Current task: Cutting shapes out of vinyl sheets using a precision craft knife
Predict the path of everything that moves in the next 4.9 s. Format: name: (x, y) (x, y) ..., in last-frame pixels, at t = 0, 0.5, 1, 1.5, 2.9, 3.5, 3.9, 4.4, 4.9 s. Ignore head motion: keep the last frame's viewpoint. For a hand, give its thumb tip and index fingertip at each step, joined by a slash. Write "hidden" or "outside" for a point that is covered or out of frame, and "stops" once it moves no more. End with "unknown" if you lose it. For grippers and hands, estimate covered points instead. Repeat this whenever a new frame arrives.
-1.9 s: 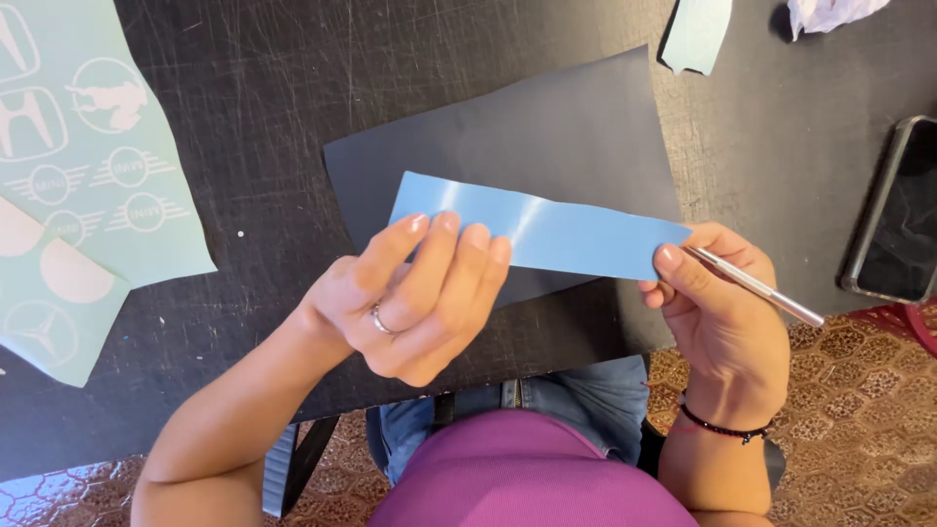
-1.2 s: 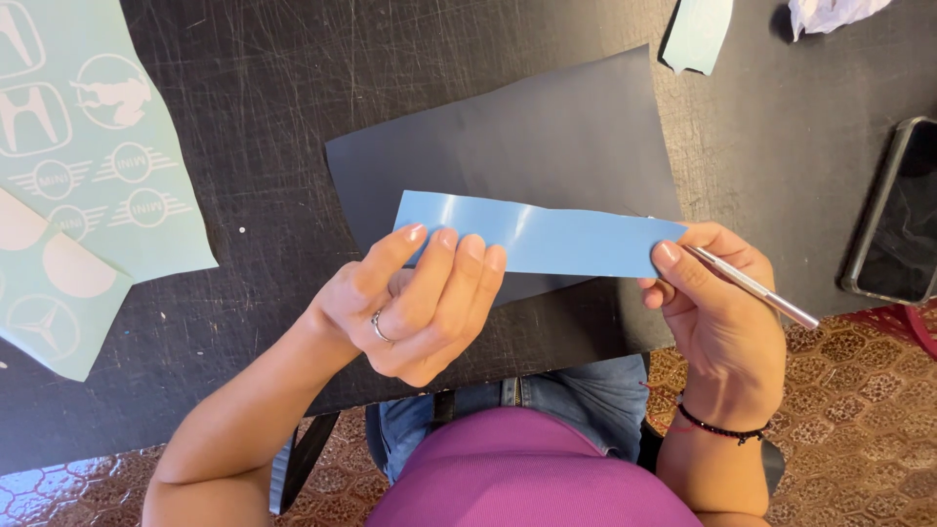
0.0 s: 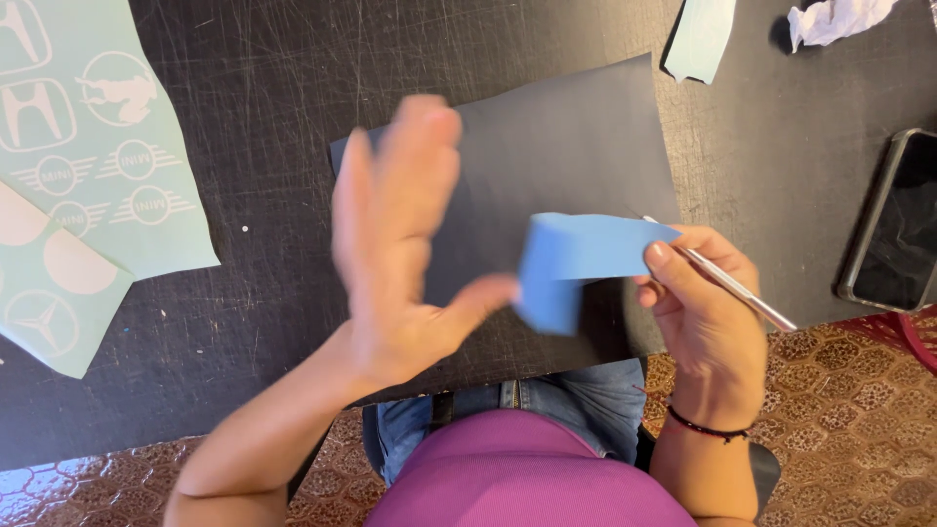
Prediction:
light blue vinyl strip: (574, 256) (603, 270) (565, 270) (565, 260) (508, 230) (511, 228) (510, 227) (510, 225) (496, 232)
silver craft knife: (723, 278) (684, 272) (734, 271) (733, 280) (662, 318) (666, 314) (679, 299) (674, 288) (671, 290)
left hand: (514, 291)/(449, 144) (576, 271)/(580, 236) (544, 273)/(572, 270) (558, 276)/(553, 262) (605, 306)/(607, 239) (610, 301)/(610, 237) (599, 287)/(610, 232) (592, 290)/(602, 241) (600, 232)/(601, 215)
right hand: (652, 252)/(661, 250) (655, 247)/(638, 232) (670, 248)/(684, 221) (670, 244)/(679, 217) (624, 281)/(633, 286) (626, 276)/(631, 283) (638, 266)/(638, 264) (628, 256)/(629, 255) (627, 258)/(629, 254)

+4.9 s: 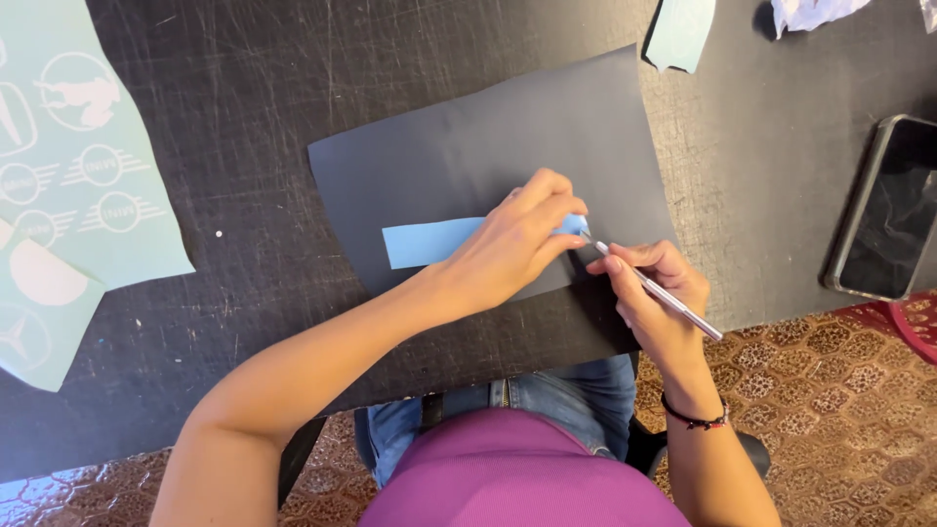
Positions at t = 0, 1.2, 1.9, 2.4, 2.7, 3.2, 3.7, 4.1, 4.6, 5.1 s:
light blue vinyl strip: (476, 237) (483, 249) outside outside outside (588, 75) outside outside (802, 127) (772, 163)
silver craft knife: (654, 290) (713, 254) outside outside outside outside outside outside outside outside
left hand: (580, 234)/(582, 217) (602, 218)/(580, 227) (472, 4)/outside (312, 11)/(320, 13) (392, 136)/(365, 125) (624, 301)/(591, 225) (488, 147)/(460, 214) (340, 319)/(280, 223) (700, 280)/(743, 296) (664, 314)/(643, 329)
right hand: (610, 259)/(612, 254) (681, 201)/(651, 189) outside outside outside outside outside outside outside outside

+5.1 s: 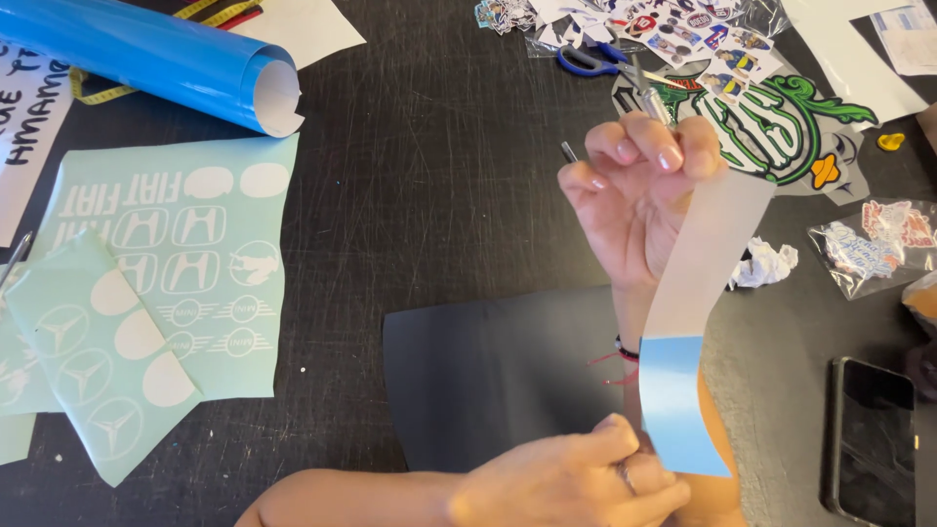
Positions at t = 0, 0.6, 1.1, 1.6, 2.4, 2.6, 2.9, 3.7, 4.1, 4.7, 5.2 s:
light blue vinyl strip: (674, 359) (586, 265) (545, 242) (551, 240) (623, 280) (618, 294) (588, 278) (572, 258) (574, 259) (590, 260) (579, 213)
silver craft knife: (653, 110) (644, 147) (639, 165) (643, 163) (597, 112) (567, 125) (606, 229) (613, 219) (623, 216) (607, 183) (621, 182)
left hand: (631, 473)/(620, 491) (542, 399)/(528, 374) (493, 342)/(472, 371) (492, 360)/(475, 389) (586, 420)/(565, 427) (607, 363)/(616, 332) (631, 426)/(603, 301) (538, 258)/(540, 263) (522, 279)/(533, 293) (509, 301)/(527, 328) (488, 236)/(471, 270)
right hand: (684, 177)/(701, 179) (625, 122)/(633, 129) (614, 126)/(618, 143) (599, 133)/(621, 139) (631, 127)/(630, 135) (601, 150)/(605, 144) (544, 192)/(553, 189) (583, 204)/(571, 205) (587, 185)/(582, 198) (616, 153)/(611, 165) (635, 156)/(636, 153)

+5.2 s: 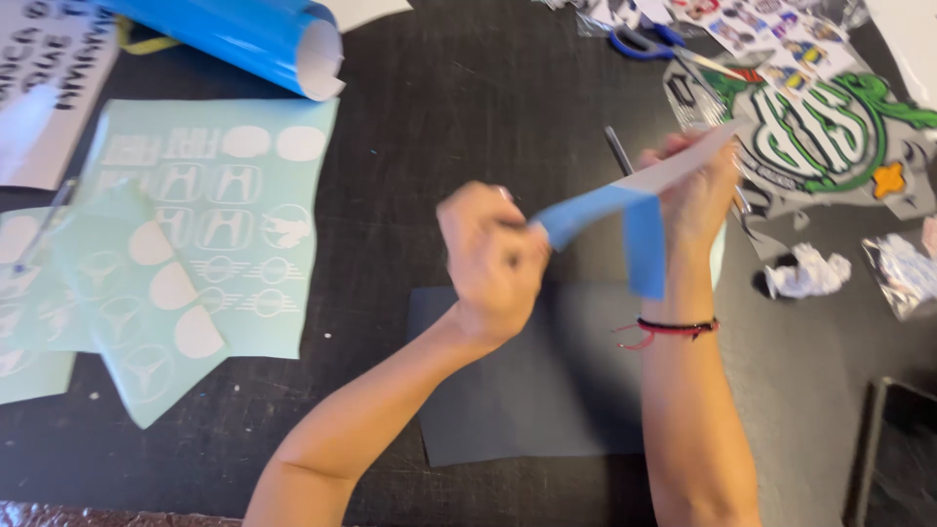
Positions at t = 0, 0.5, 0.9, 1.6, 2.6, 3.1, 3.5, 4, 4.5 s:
light blue vinyl strip: (627, 201) (573, 126) (572, 124) hidden hidden hidden hidden hidden hidden
silver craft knife: (670, 174) (694, 173) (694, 172) hidden (762, 509) (802, 522) (818, 525) (772, 497) (769, 498)
dark gray vinyl sheet: (545, 373) (545, 373) (545, 373) (545, 373) (584, 340) (581, 348) (596, 358) (562, 352) (559, 356)
left hand: (532, 216)/(512, 249) (463, 144)/(440, 171) (464, 145)/(440, 172) unknown

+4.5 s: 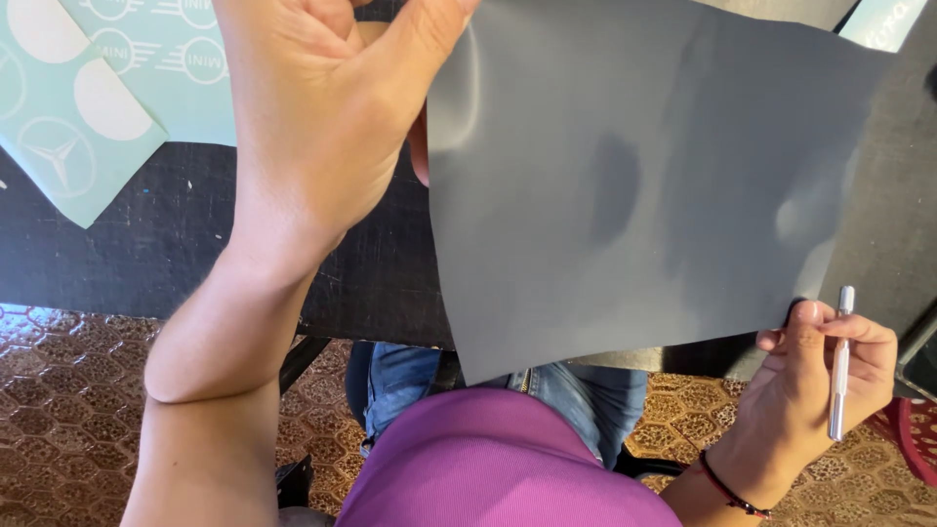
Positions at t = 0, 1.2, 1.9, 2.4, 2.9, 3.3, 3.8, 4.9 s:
silver craft knife: (840, 363) (824, 339) (818, 333) (820, 333) (808, 342) (838, 383) (780, 384) (751, 376)
dark gray vinyl sheet: (644, 183) (637, 173) (633, 169) (638, 163) (619, 157) (599, 153) stops
left hand: outside outside/(414, 68) outside/(418, 50) outside/(433, 31) outside/(358, 31) (585, 181)/(555, 182) (693, 334)/(722, 288) (698, 344)/(735, 285)
right hand: (809, 304)/(828, 330) (794, 286)/(812, 308) (789, 282)/(806, 305) (792, 279)/(808, 306) (773, 288)/(789, 308) (849, 354)/(838, 317) (749, 339)/(757, 349) (723, 343)/(735, 346)

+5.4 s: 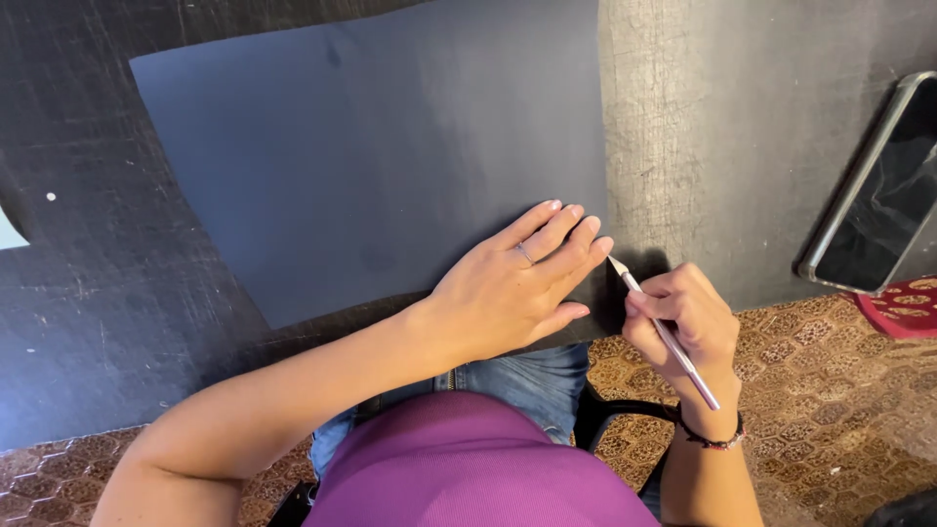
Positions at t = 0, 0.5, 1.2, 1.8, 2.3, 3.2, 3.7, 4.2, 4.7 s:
silver craft knife: (662, 331) (663, 329) (693, 323) (664, 336) stops

